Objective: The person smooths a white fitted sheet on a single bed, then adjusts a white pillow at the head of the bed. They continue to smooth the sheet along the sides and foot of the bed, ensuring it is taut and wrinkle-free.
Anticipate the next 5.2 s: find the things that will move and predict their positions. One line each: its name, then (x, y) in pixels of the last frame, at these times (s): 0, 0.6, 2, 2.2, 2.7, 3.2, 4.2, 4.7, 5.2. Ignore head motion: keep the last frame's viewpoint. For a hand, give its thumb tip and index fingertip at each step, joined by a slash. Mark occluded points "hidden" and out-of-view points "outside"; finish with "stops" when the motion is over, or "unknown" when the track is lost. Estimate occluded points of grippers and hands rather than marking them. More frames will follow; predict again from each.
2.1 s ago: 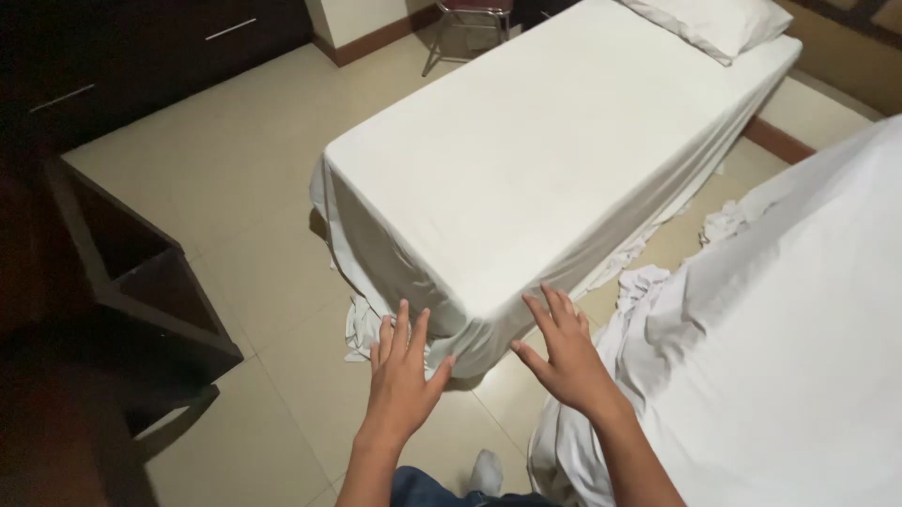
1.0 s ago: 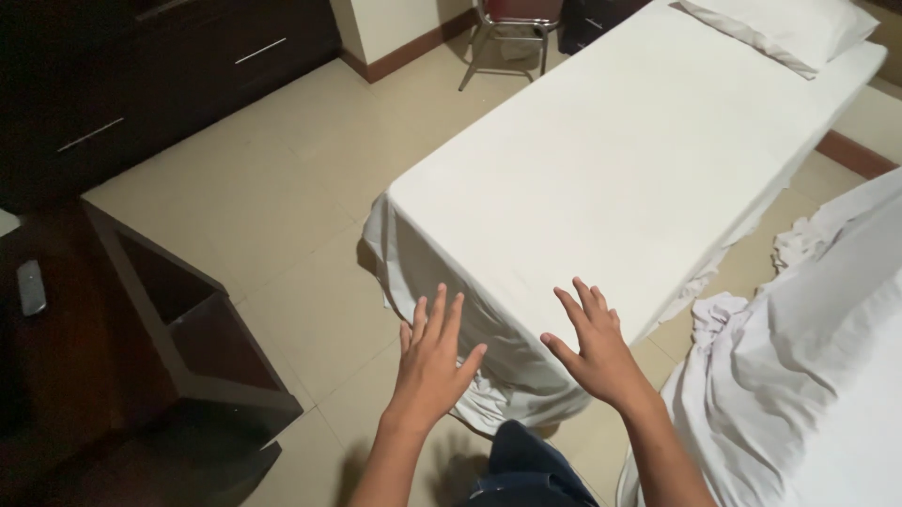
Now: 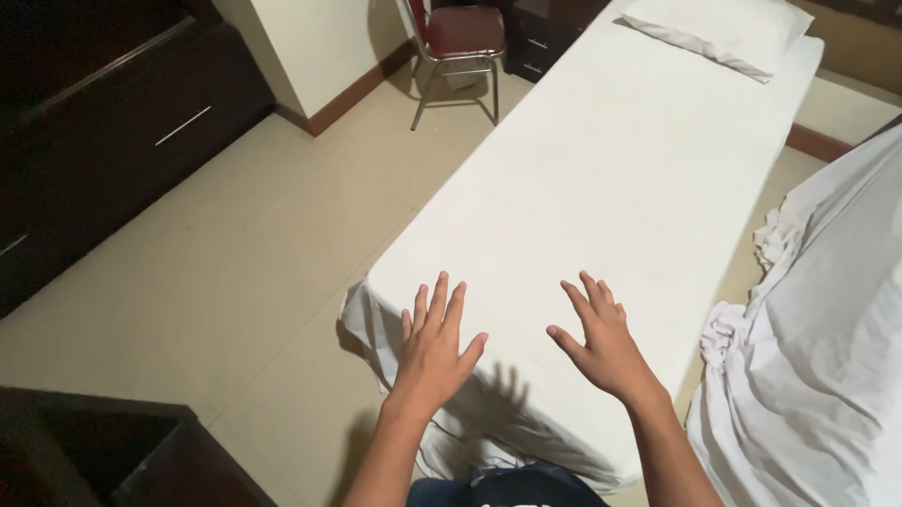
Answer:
left hand: (483, 338)/(459, 284) (428, 284)/(415, 236) (380, 221)/(384, 177) (374, 217)/(382, 173) (353, 203)/(373, 163) (356, 205)/(377, 163) (368, 202)/(386, 161) (376, 186)/(396, 146) (364, 174)/(381, 137)
right hand: (549, 332)/(565, 284) (501, 294)/(527, 253) (434, 243)/(469, 212) (423, 243)/(460, 213) (400, 239)/(444, 218) (396, 244)/(441, 225) (397, 232)/(440, 212) (399, 211)/(442, 190) (383, 199)/(422, 177)

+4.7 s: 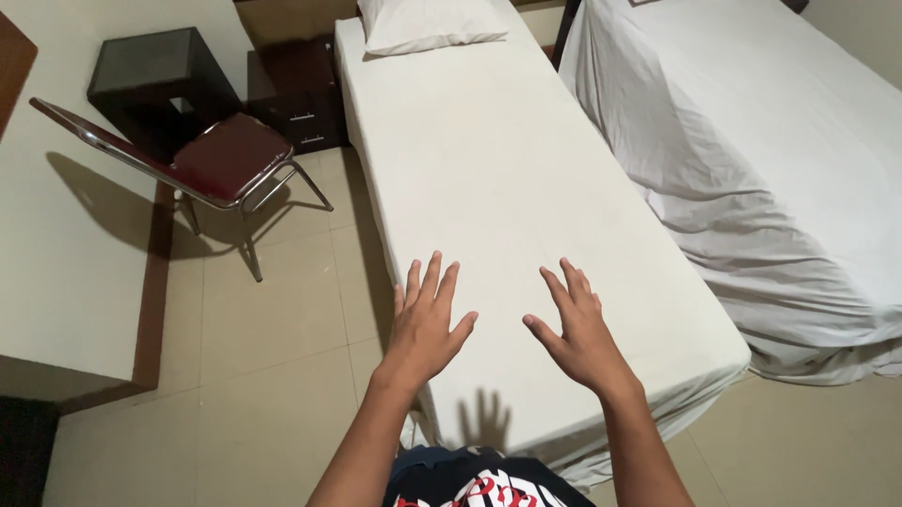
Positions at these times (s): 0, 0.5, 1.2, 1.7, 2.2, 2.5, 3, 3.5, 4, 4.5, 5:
left hand: (474, 316)/(453, 264) (449, 315)/(426, 267) (331, 284)/(306, 237) (272, 259)/(246, 216) (270, 188)/(245, 152) (269, 129)/(246, 95) (262, 64)/(247, 36) (249, 29)/(239, 6) outside outside outside
right hand: (525, 321)/(544, 270) (492, 322)/(505, 273) (382, 289)/(397, 241) (331, 255)/(342, 208) (318, 183)/(327, 139) (316, 133)/(325, 92) (281, 49)/(290, 31) (271, 18)/(277, 7) outside outside outside

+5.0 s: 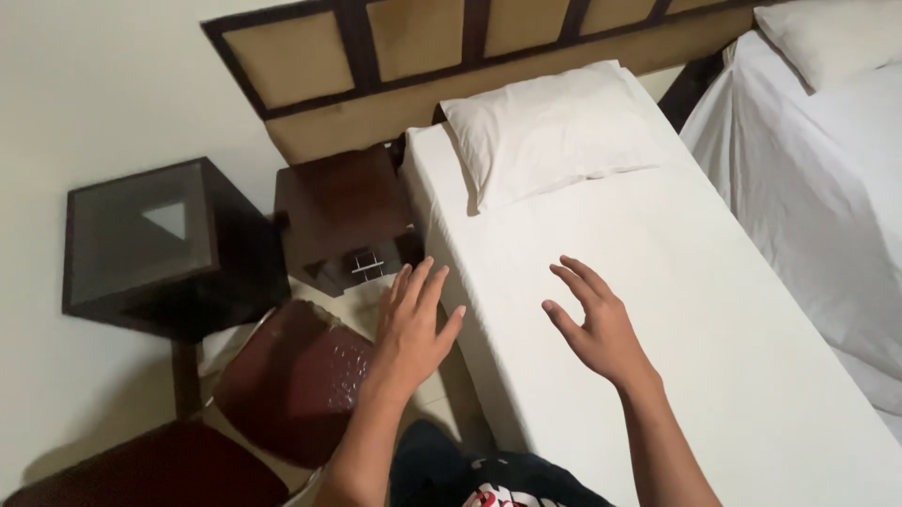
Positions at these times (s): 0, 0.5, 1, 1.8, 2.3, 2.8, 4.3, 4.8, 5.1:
left hand: (460, 309)/(441, 268) (431, 235)/(423, 199) (434, 212)/(431, 177) (430, 169)/(437, 139) (413, 132)/(427, 107) (421, 117)/(442, 96) (442, 128)/(466, 117) (441, 135)/(463, 125) (433, 119)/(453, 110)
right hand: (543, 304)/(552, 267) (509, 247)/(526, 220) (508, 235)/(530, 209) (483, 189)/(512, 168) (446, 155)/(479, 142) (446, 143)/(482, 139) (450, 143)/(482, 139) (445, 146)/(471, 142) (438, 130)/(463, 126)

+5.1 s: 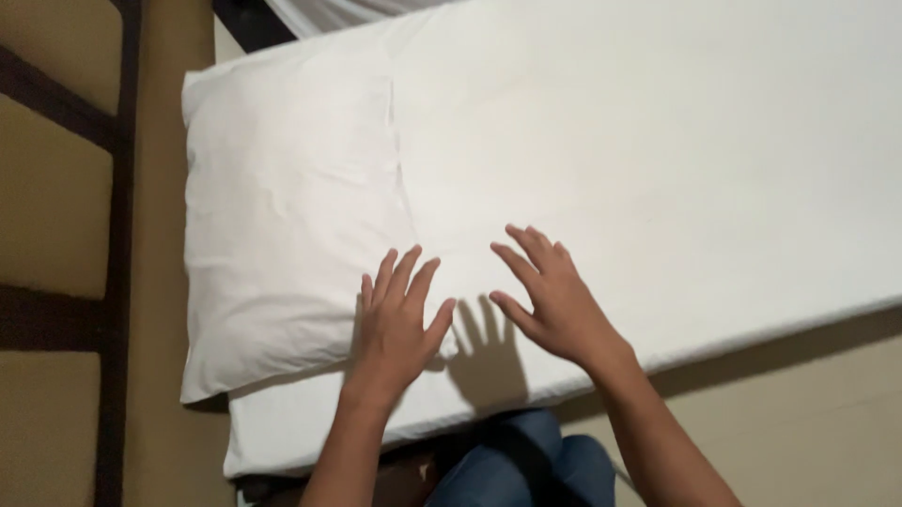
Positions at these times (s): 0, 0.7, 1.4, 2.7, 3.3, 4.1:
white pillow: (296, 223) (296, 223) (321, 223) (294, 195) (299, 202) (309, 210)
left hand: (452, 305)/(433, 263) (307, 364)/(276, 318) (277, 393)/(269, 337) (201, 389)/(182, 369) (211, 393)/(195, 392) (276, 348)/(242, 300)
right hand: (494, 297)/(496, 246) (337, 389)/(308, 314) (373, 366)/(329, 326) (270, 391)/(258, 364) (296, 391)/(285, 379) (336, 331)/(351, 281)

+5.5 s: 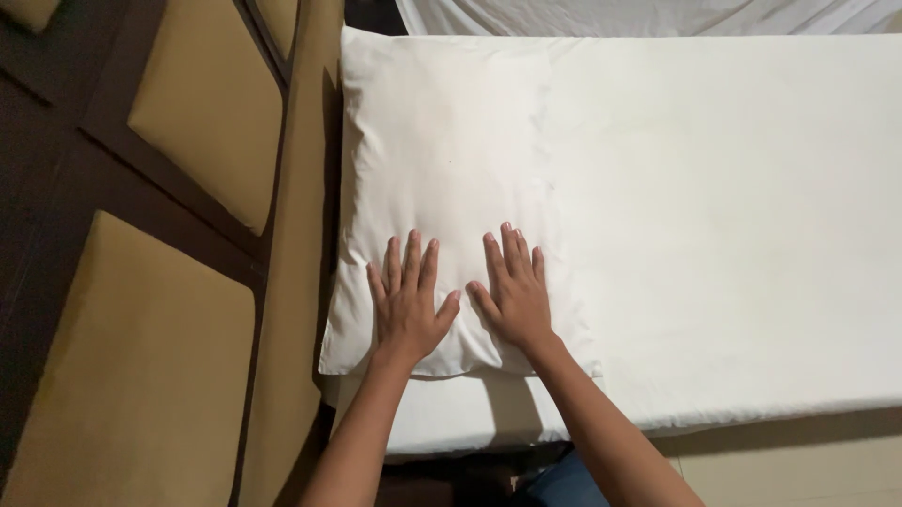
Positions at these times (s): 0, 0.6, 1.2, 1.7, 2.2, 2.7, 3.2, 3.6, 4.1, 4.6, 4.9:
white pillow: (448, 200) (452, 199) (456, 204) (469, 199) (477, 200) (478, 194) (468, 198) (462, 198) (456, 214) (451, 212) (445, 211)
left hand: (456, 292)/(432, 240) (471, 351)/(438, 269) (462, 371)/(448, 292) (444, 362)/(435, 296) (439, 360)/(427, 297) (419, 349)/(431, 299) (482, 306)/(448, 253) (488, 290)/(465, 238) (496, 335)/(475, 270) (480, 329)/(457, 267) (427, 317)/(395, 257)
right hand: (471, 284)/(491, 235) (473, 342)/(507, 273) (480, 366)/(506, 295) (532, 362)/(538, 301) (536, 363)/(551, 298) (502, 345)/(503, 296) (498, 308)/(512, 251) (496, 284)/(517, 233) (504, 315)/(528, 265) (507, 319)/(529, 270) (457, 305)/(467, 248)

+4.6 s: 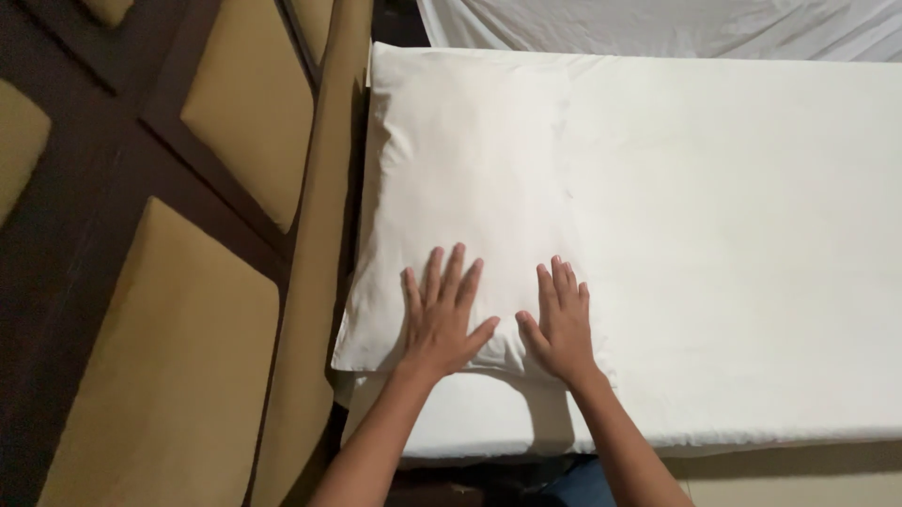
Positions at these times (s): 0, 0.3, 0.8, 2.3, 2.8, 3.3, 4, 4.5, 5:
white pillow: (472, 208) (468, 206) (465, 193) (447, 201) (451, 202) (462, 207) (460, 202) (458, 211) (472, 216)
left hand: (496, 320)/(476, 259) (445, 307)/(419, 247) (435, 303)/(413, 250) (466, 292)/(449, 239) (468, 292)/(451, 239) (471, 354)/(454, 259) (463, 352)/(454, 267) (461, 354)/(453, 277) (507, 428)/(505, 384)
right hand: (520, 313)/(543, 267) (475, 296)/(487, 241) (435, 295)/(434, 252) (508, 299)/(532, 261) (511, 299)/(534, 263) (479, 318)/(514, 260) (486, 356)/(510, 271) (504, 367)/(523, 299) (552, 425)/(557, 383)

